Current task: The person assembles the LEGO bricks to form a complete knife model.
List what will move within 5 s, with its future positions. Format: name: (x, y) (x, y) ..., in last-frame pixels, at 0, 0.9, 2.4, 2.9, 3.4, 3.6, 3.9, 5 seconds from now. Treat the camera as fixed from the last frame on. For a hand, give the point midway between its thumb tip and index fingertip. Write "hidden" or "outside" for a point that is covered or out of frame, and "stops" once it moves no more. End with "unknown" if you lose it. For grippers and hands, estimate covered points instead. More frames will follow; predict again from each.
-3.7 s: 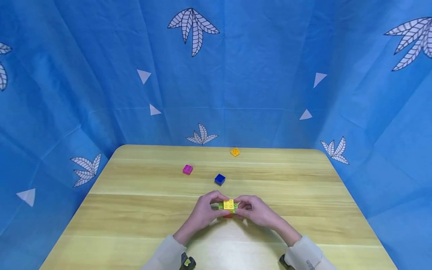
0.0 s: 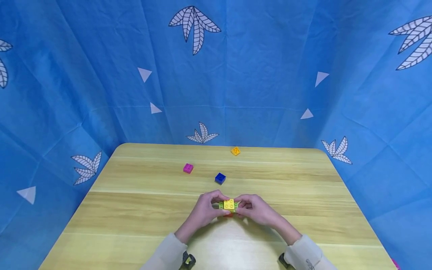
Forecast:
pink square brick: (188, 168) (188, 168) (188, 169) (189, 169) (195, 171) (197, 172) (202, 176) (220, 192)
left hand: (231, 206) (231, 205) (193, 164) (193, 166) (199, 169) (201, 171) (206, 174) (224, 190)

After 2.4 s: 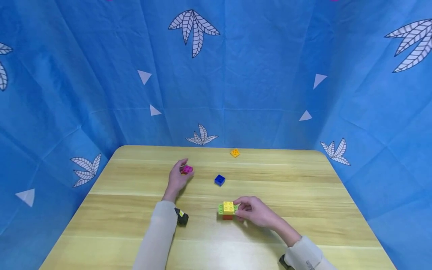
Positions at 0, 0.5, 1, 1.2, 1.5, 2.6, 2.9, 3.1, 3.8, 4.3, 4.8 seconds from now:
pink square brick: (188, 170) (189, 170) (194, 172) (197, 174) (201, 177) (219, 193) (224, 198) (225, 200) (228, 205) stops
left hand: (192, 165) (193, 168) (199, 170) (201, 172) (206, 176) (224, 192) (228, 197) (229, 199) (232, 205) stops

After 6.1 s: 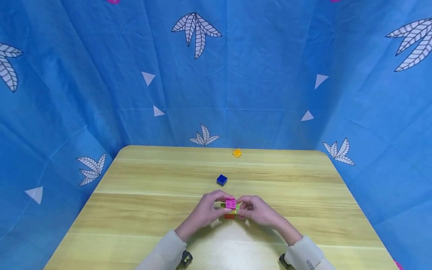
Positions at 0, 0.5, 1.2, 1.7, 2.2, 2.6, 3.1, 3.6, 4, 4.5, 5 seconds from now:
blue square brick: (222, 180) (222, 180) (222, 180) (222, 180) (222, 180) (222, 180) (223, 181) (226, 180) (227, 178) (232, 183) (229, 184)
left hand: (235, 204) (235, 204) (235, 204) (226, 179) (225, 177) (226, 179) (225, 180) (229, 176) (230, 177) (233, 181) (234, 183)

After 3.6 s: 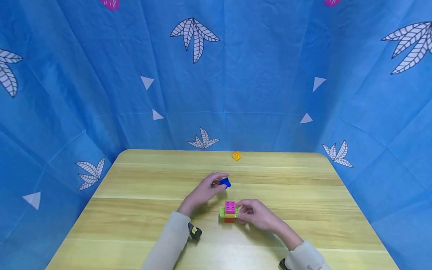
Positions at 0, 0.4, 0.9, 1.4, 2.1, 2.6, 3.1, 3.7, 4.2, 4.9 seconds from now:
blue square brick: (225, 183) (226, 181) (230, 186) (228, 187) (228, 191) (229, 198) (229, 202) stops
left hand: (228, 179) (229, 180) (232, 185) (233, 186) (232, 191) (233, 199) (234, 202) stops

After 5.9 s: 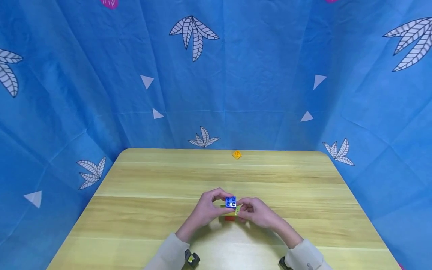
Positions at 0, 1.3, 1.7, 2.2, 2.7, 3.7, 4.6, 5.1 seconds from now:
left hand: (235, 202) (235, 203) (236, 203) (235, 203) (235, 204) (235, 203) (226, 211) (226, 211)
right hand: (237, 209) (237, 209) (237, 209) (236, 210) (236, 210) (236, 209) (235, 210) (245, 178)

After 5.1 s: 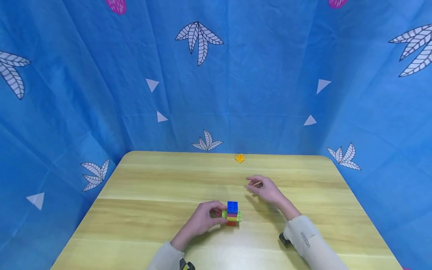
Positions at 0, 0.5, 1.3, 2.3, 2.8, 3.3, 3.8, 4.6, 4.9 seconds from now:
flat orange-yellow square brick: (240, 158) (240, 158) (240, 162) (246, 172) (249, 180) (250, 189) (250, 194) (241, 203) (240, 203)
right hand: (248, 182) (241, 155) (239, 162) (244, 171) (248, 178) (251, 188) (252, 196) (241, 203) (239, 205)

